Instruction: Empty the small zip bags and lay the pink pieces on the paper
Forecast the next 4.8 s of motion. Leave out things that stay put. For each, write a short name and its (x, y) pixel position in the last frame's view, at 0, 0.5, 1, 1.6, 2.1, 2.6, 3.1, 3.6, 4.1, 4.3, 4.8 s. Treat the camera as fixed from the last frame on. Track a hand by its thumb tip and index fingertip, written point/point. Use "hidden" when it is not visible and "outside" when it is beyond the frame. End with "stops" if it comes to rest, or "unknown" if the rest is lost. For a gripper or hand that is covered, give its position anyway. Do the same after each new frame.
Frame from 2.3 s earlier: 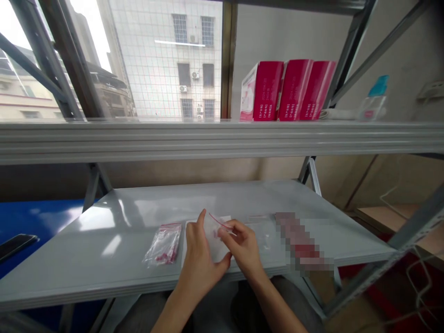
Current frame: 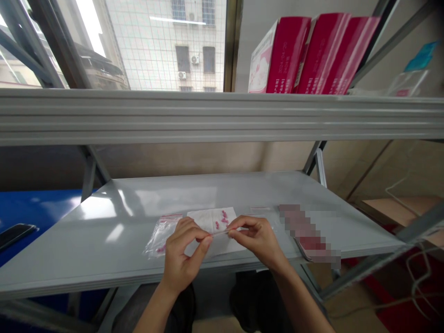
small clear zip bag with red seal: (218, 241) (225, 244) (246, 242) (263, 235) (264, 226) stops
small clear zip bag with red seal: (162, 236) (162, 236) (162, 236) (162, 236) (162, 236) (207, 235) (221, 244) (219, 269) (217, 263) (221, 261) (211, 261)
left hand: (210, 235)/(211, 246) (216, 240)/(219, 248) (213, 232)/(216, 227) (151, 227)/(153, 216) (162, 231)/(166, 230) (205, 246)/(208, 236) (194, 238)/(194, 235) (220, 252)/(215, 272) (210, 266)/(205, 279) (235, 290)/(220, 242) (220, 259)/(215, 237)
right hand: (228, 231)/(229, 232) (223, 242)/(225, 233) (250, 213)/(241, 213) (251, 209)/(239, 197) (192, 238)/(181, 232) (219, 235)/(222, 237) (224, 247)/(228, 250) (214, 274)/(220, 272) (230, 259)/(235, 264) (232, 265)/(234, 268) (221, 269)/(226, 257)

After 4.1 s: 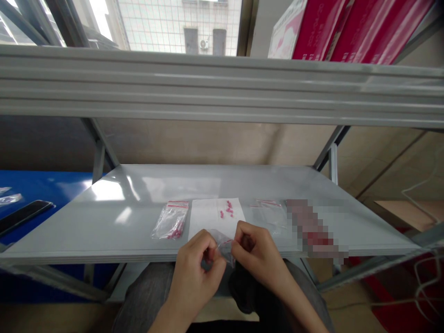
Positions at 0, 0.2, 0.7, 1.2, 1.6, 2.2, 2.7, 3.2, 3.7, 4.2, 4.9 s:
small clear zip bag with red seal: (223, 249) (228, 247) (218, 247) (214, 263) (219, 257) (216, 269) (227, 278) (216, 246) (205, 223) (210, 204) (221, 208)
left hand: (214, 252)/(210, 263) (239, 276)/(226, 229) (225, 246)/(221, 225) (229, 249)/(231, 234) (221, 254)/(232, 256) (216, 267)/(236, 235) (228, 271)/(235, 237) (220, 255)/(221, 222) (213, 232)/(210, 207) (213, 209)/(218, 195) (214, 215)/(221, 202)
right hand: (235, 247)/(239, 251) (236, 252)/(238, 255) (226, 255)/(231, 244) (231, 245)/(223, 241) (226, 259)/(224, 274) (231, 259)/(229, 271) (230, 255)/(225, 266) (246, 234)/(236, 231) (248, 215)/(241, 217) (243, 211)/(238, 218) (233, 200)/(228, 197)

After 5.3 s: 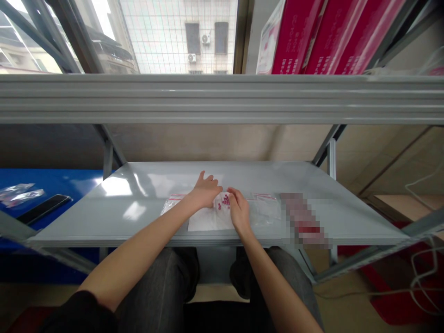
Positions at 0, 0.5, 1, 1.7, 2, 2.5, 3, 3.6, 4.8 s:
small clear zip bag with red seal: (219, 204) (215, 210) (217, 227) (219, 228) (220, 229) (224, 231) (226, 234) (275, 213) (266, 213)
left hand: (211, 203)/(220, 195) (225, 218)/(215, 191) (214, 214)/(214, 220) (220, 219)/(222, 224) (220, 219)/(222, 224) (217, 218)/(218, 224) (221, 223)/(221, 219) (241, 209)/(243, 206) (255, 232)/(263, 235)
right hand: (232, 194)/(228, 189) (223, 207)/(223, 204) (224, 222)/(220, 212) (225, 220)/(224, 220) (227, 220)/(225, 220) (231, 218)/(231, 218) (232, 221)/(236, 222) (286, 194)/(286, 200) (266, 202)/(263, 201)

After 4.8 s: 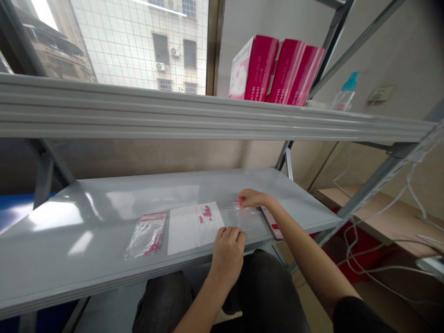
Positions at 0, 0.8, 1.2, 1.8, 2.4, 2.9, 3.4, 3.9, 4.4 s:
small clear zip bag with red seal: (146, 235) (146, 235) (146, 235) (155, 228) (192, 234) (195, 238) (193, 244) (199, 263) (201, 259)
left hand: (238, 240)/(246, 241) (190, 230)/(197, 226) (147, 240)/(150, 235) (151, 235)/(152, 234) (179, 244)/(195, 238) (185, 240)/(188, 241) (181, 240)/(187, 237) (203, 251)/(199, 276) (191, 261)/(185, 280)
right hand: (244, 208)/(241, 207) (218, 207)/(206, 205) (175, 247)/(153, 236) (200, 231)/(190, 229) (202, 229)/(206, 235) (209, 235)/(212, 240) (207, 240)/(209, 246) (197, 269)/(203, 270) (205, 265)/(217, 262)

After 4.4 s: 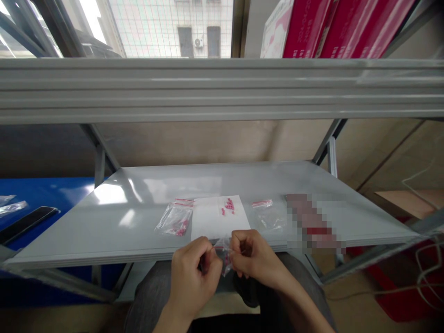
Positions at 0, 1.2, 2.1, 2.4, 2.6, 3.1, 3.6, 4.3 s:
small clear zip bag with red seal: (223, 256) (211, 282) (205, 215) (213, 202) (218, 202) (220, 203) (230, 217) (233, 241)
left hand: (213, 251)/(207, 270) (227, 264)/(234, 256) (213, 220)/(216, 200) (213, 208)/(218, 196) (215, 210)/(220, 199) (216, 211)/(220, 200) (227, 219)/(227, 200) (224, 229)/(223, 234)
right hand: (227, 259)/(240, 259) (232, 257)/(230, 264) (248, 216)/(244, 216) (239, 216)/(236, 216) (233, 220)/(230, 218) (233, 221)/(230, 220) (230, 221)/(235, 204) (231, 235)/(238, 241)

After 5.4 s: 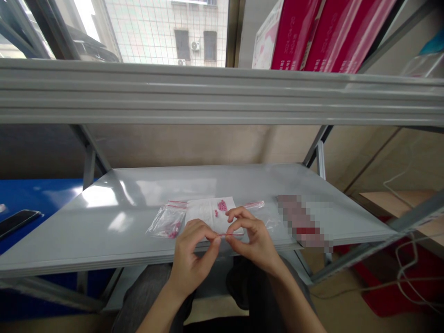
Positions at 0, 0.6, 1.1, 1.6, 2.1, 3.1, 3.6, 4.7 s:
small clear zip bag with red seal: (223, 246) (225, 247) (236, 249) (263, 228) (260, 219) (259, 216) stops
small clear zip bag with red seal: (167, 219) (167, 219) (167, 219) (167, 219) (167, 219) (175, 212) (198, 218) (209, 246)
left hand: (218, 237)/(219, 247) (217, 238)/(216, 249) (224, 240)/(225, 249) (237, 231)/(244, 230) (184, 213)/(187, 209) (174, 216)/(178, 215) (187, 219)/(190, 215) (206, 240)/(202, 259)
right hand: (228, 237)/(228, 237) (233, 233)/(233, 235) (245, 233)/(246, 233) (265, 202)/(264, 206) (270, 201)/(262, 196) (197, 209)/(193, 208) (213, 217)/(216, 220) (214, 244)/(219, 252)

